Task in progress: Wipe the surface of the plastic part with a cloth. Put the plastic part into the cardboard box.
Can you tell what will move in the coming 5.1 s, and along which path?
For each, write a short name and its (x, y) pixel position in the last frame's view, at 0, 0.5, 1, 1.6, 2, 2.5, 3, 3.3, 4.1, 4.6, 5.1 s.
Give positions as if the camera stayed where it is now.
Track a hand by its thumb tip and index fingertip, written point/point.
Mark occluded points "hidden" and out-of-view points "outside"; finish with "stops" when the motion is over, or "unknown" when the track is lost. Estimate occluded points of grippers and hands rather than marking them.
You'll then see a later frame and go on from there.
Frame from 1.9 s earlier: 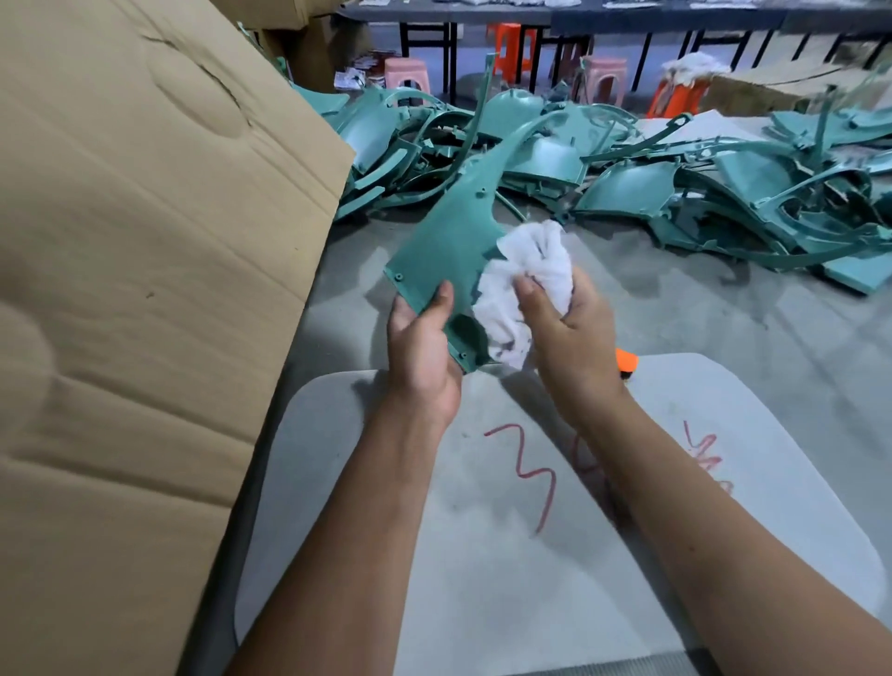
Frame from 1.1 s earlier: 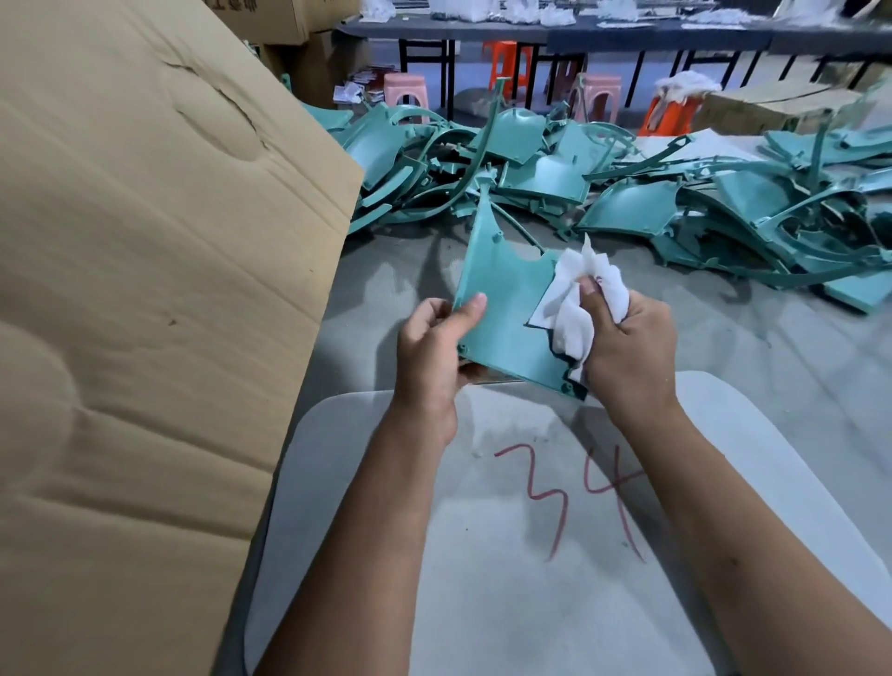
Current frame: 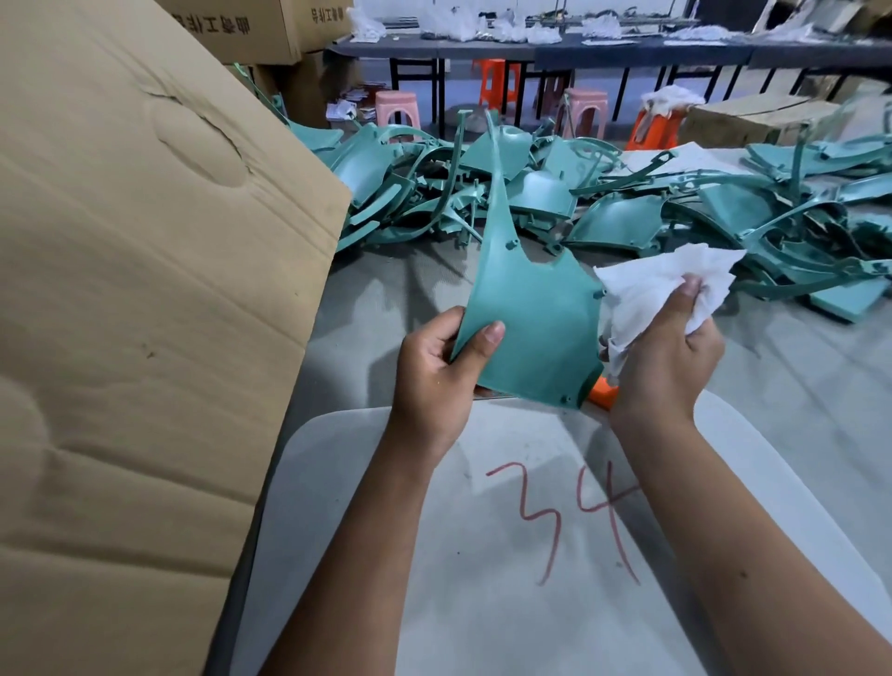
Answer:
teal plastic part with curved arm: (532, 321) (452, 272) (473, 270) (499, 255) (523, 286) (534, 328) (531, 325) (586, 237) hidden hidden hidden
white cloth: (655, 293) (572, 309) (564, 318) (543, 333) (609, 311) (695, 296) (693, 325) stops
left hand: (491, 326)/(501, 319) (448, 315)/(427, 276) (486, 326)/(463, 293) (514, 316)/(510, 287) (536, 346)/(530, 313) (500, 325)/(489, 348) (472, 303)/(457, 361) (539, 198)/(520, 256) unknown
right hand: (692, 276)/(645, 305) (571, 289)/(540, 317) (564, 309)/(556, 309) (538, 319)/(517, 350) (617, 292)/(586, 311) (710, 288)/(733, 293) (604, 276)/(559, 321) (632, 260)/(605, 283) unknown

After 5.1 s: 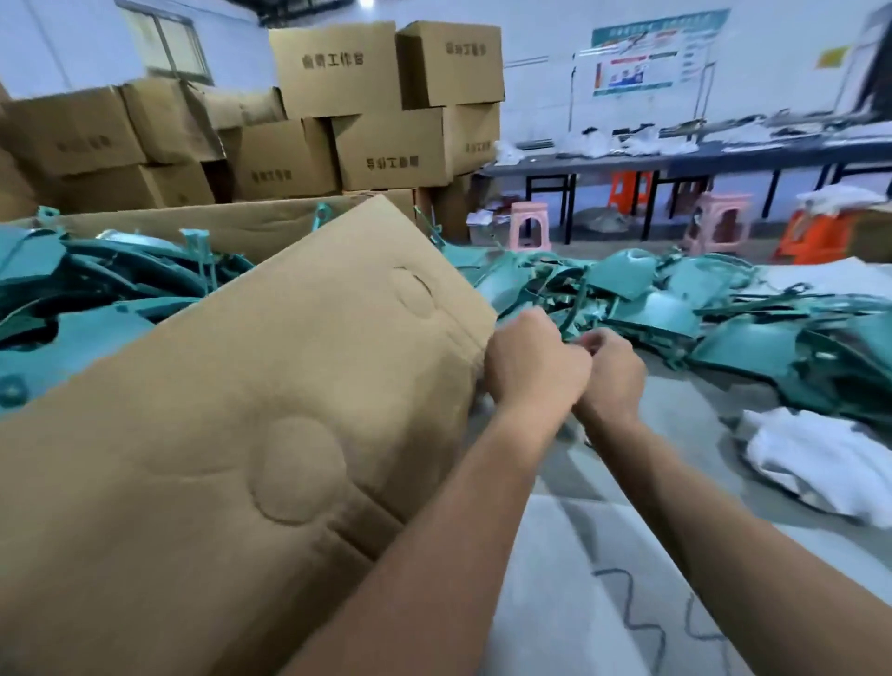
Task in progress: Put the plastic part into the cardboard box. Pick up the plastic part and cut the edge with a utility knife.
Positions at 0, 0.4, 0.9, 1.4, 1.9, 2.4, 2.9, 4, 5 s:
teal plastic part with curved arm: hidden hidden (642, 291) (541, 390) (559, 405) (563, 415) (564, 412) (576, 415) (565, 403)
orange utility knife: (725, 500) (725, 500) (725, 500) (671, 468) (645, 448) (630, 444) (613, 461) (680, 439) (784, 444)
left hand: (565, 351)/(561, 343) (556, 371)/(546, 369) (526, 321)/(603, 358) (554, 427)/(547, 391) (569, 419)/(569, 411) (575, 425)/(575, 424) (573, 422)/(569, 428) (576, 432)/(576, 418) (551, 432)/(556, 400)
right hand: (571, 357)/(568, 354) (624, 333)/(611, 352) (778, 392)/(749, 389) (637, 489)/(663, 467) (651, 457)/(675, 482) (647, 445)/(675, 475) (621, 466)/(658, 491) (698, 436)/(726, 475) (804, 444)/(819, 483)

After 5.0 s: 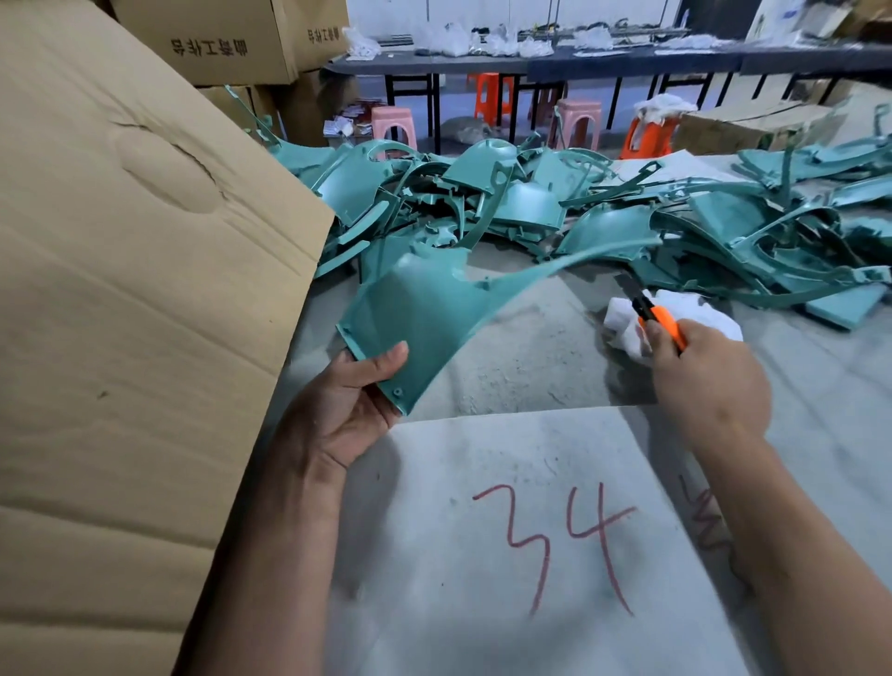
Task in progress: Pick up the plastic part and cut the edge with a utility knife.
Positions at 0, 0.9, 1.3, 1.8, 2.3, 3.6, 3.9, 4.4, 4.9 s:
teal plastic part with curved arm: (425, 314) (426, 354) (422, 349) (398, 347) (397, 348) (429, 330) (427, 332) (431, 334) (424, 341)
orange utility knife: (661, 321) (588, 337) (540, 346) (626, 333) (567, 343) (536, 342) (477, 382) (543, 339) (615, 325)
left hand: (410, 351)/(416, 311) (422, 377)/(377, 332) (416, 371)/(378, 341) (401, 385)/(352, 307) (399, 385)/(350, 301) (413, 340)/(382, 329) (411, 346)/(390, 342) (410, 342)/(379, 329) (407, 352)/(369, 286)
right hand: (661, 322)/(672, 357) (608, 349)/(598, 352) (545, 351)/(545, 360) (640, 345)/(630, 334) (575, 350)/(558, 331) (538, 344)/(532, 315) (487, 383)/(468, 352) (547, 343)/(536, 312) (623, 332)/(618, 306)

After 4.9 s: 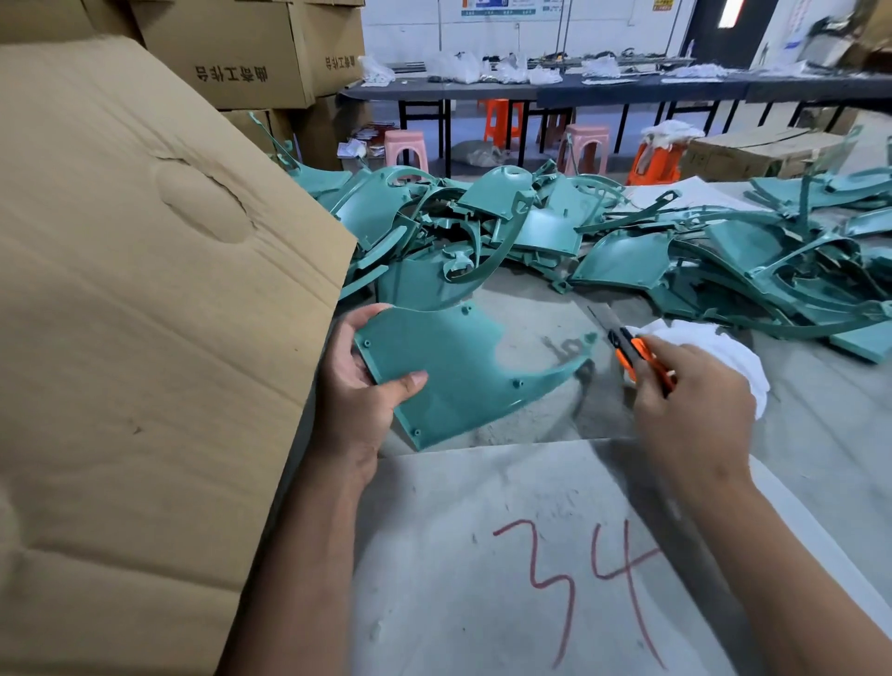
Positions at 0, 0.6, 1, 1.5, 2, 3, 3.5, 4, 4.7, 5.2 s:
teal plastic part with curved arm: (443, 369) (452, 386) (512, 416) (524, 401) (457, 376) (464, 408) (476, 410) (472, 412) (459, 416) (453, 409)
orange utility knife: (636, 355) (571, 400) (577, 401) (581, 388) (579, 378) (626, 353) (559, 384) (553, 392) stops
left hand: (426, 380)/(390, 313) (413, 370)/(425, 357) (442, 381)/(472, 394) (452, 404)/(477, 397) (395, 353)/(413, 325) (435, 406)/(428, 379) (441, 407)/(430, 380) (436, 408)/(427, 398) (439, 413)/(436, 382) (415, 413)/(420, 413)
right hand: (645, 363)/(638, 336) (557, 400)/(557, 384) (572, 405)/(579, 402) (581, 390)/(580, 375) (586, 384)/(573, 369) (650, 375)/(631, 337) (566, 384)/(550, 370) (571, 399)/(543, 373) (568, 405)/(536, 380) (568, 404)/(539, 379)

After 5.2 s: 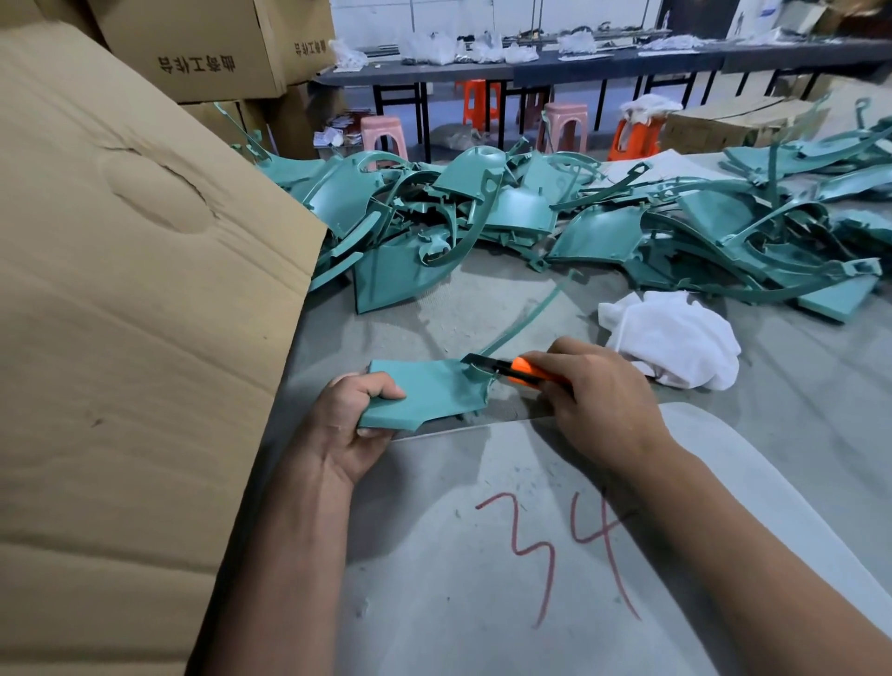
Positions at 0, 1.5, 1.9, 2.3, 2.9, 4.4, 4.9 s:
teal plastic part with curved arm: (432, 390) (426, 402) (425, 392) (409, 373) (416, 371) (457, 349) (456, 342)
orange utility knife: (527, 372) (536, 380) (562, 366) (515, 363) (528, 364) (523, 358) (535, 347)
left hand: (395, 397)/(399, 396) (397, 401)/(414, 380) (391, 393)/(404, 373) (372, 383)/(376, 373) (385, 380)/(389, 363) (441, 355)/(452, 346) (429, 349)/(447, 351)
right hand: (546, 379)/(516, 356) (554, 381)/(524, 367) (572, 367)/(546, 350) (525, 370)/(506, 350) (542, 378)/(519, 351) (510, 359)/(512, 346) (521, 347)/(528, 343)

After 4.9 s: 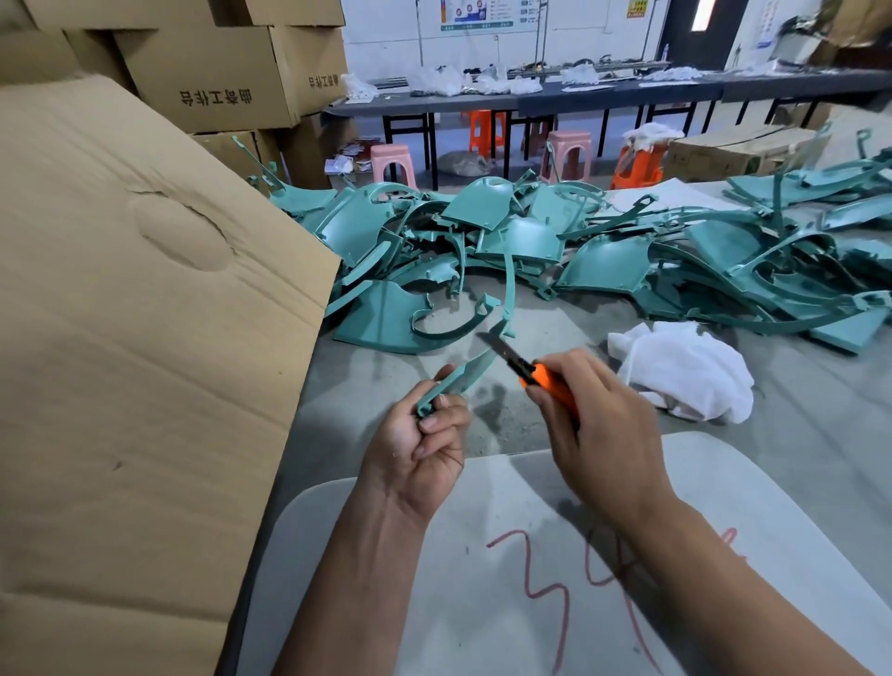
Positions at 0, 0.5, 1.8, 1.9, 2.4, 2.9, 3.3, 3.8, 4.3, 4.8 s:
teal plastic part with curved arm: (467, 374) (480, 374) (594, 350) (571, 321) (593, 340) (538, 335) (570, 327) (548, 320) (530, 329) (542, 352)
orange utility knife: (546, 381) (593, 360) (626, 423) (650, 391) (668, 410) (660, 388) (531, 379) (573, 361) (583, 365) (590, 355)
left hand: (440, 380)/(458, 383) (452, 388)/(465, 374) (452, 363)/(458, 366) (456, 376)/(460, 363) (456, 400)/(449, 395) (374, 346)/(380, 357) (444, 360)/(444, 351) (410, 367)/(430, 359) (426, 432)/(443, 372) (472, 381)/(480, 365)
right hand: (533, 380)/(539, 375) (586, 356)/(593, 362) (659, 321)/(621, 347) (693, 307)/(629, 336) (646, 350)/(665, 363) (667, 333)/(655, 347) (523, 385)/(545, 414) (571, 359)/(592, 391) (572, 366)/(587, 396) (577, 357)/(599, 386)

